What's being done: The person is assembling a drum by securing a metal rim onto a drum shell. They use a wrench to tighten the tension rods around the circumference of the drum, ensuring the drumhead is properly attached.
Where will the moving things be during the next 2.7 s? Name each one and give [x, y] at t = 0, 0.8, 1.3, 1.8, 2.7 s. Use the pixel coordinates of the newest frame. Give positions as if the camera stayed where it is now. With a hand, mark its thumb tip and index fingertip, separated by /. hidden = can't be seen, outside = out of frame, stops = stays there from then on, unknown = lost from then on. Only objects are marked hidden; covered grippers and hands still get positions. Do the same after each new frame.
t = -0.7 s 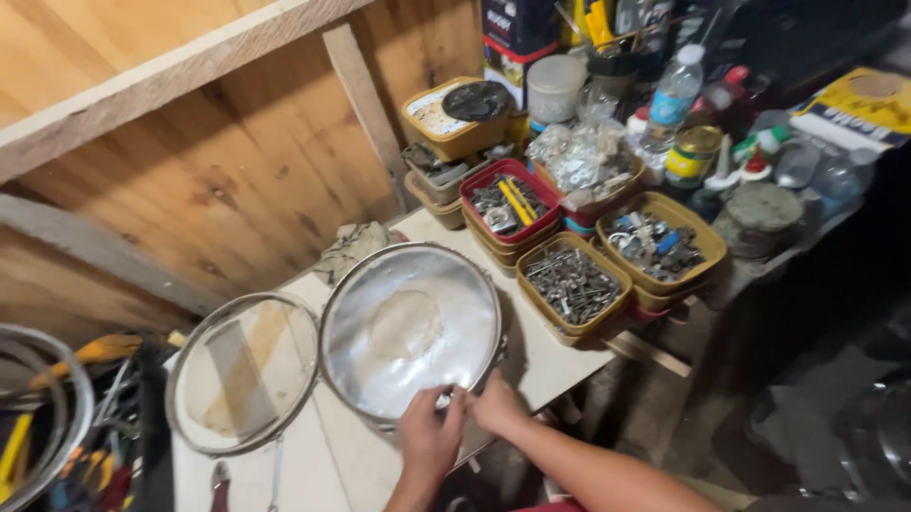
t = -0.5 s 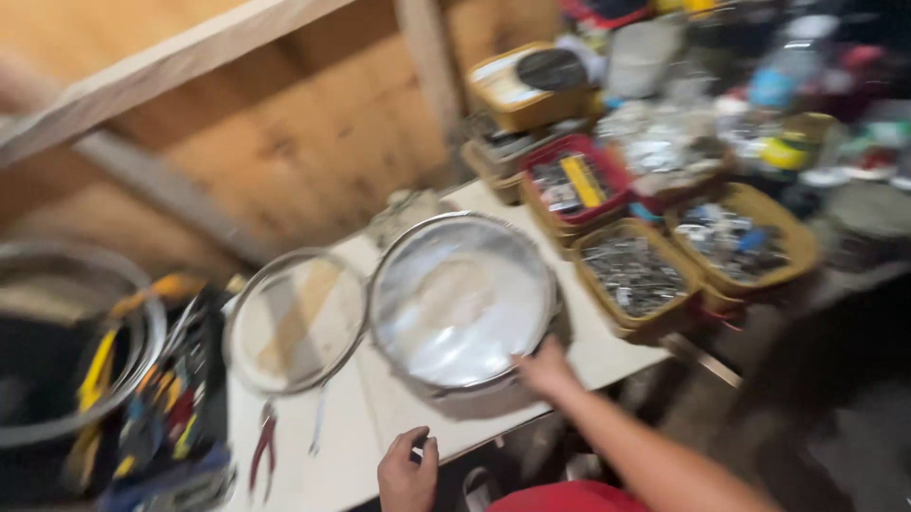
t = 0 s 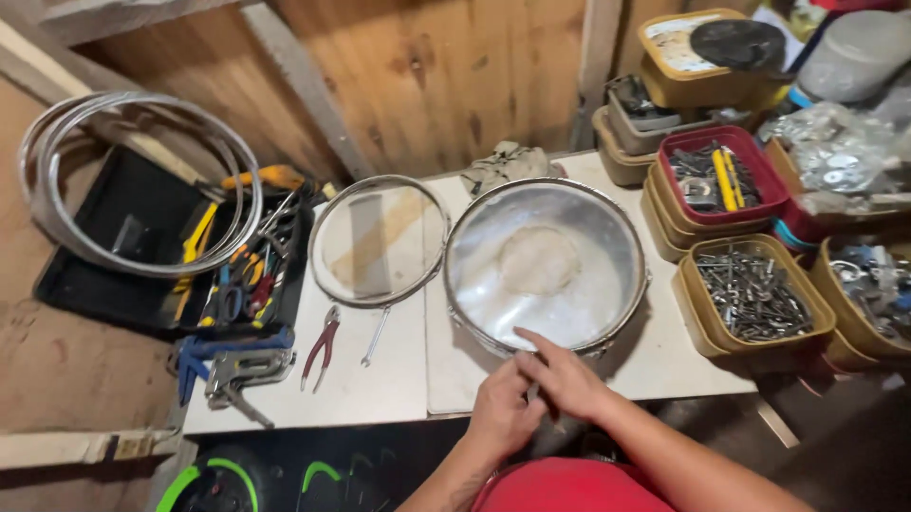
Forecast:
small metal drum key: [532, 391] [443, 305] [449, 305] [452, 303] [459, 301]
left hand: [540, 392]/[545, 381] [446, 306]/[450, 298] [441, 305]/[451, 309] [446, 316]/[446, 315] [474, 305]/[468, 298]
right hand: [520, 356]/[516, 330] [525, 344]/[528, 309] stops

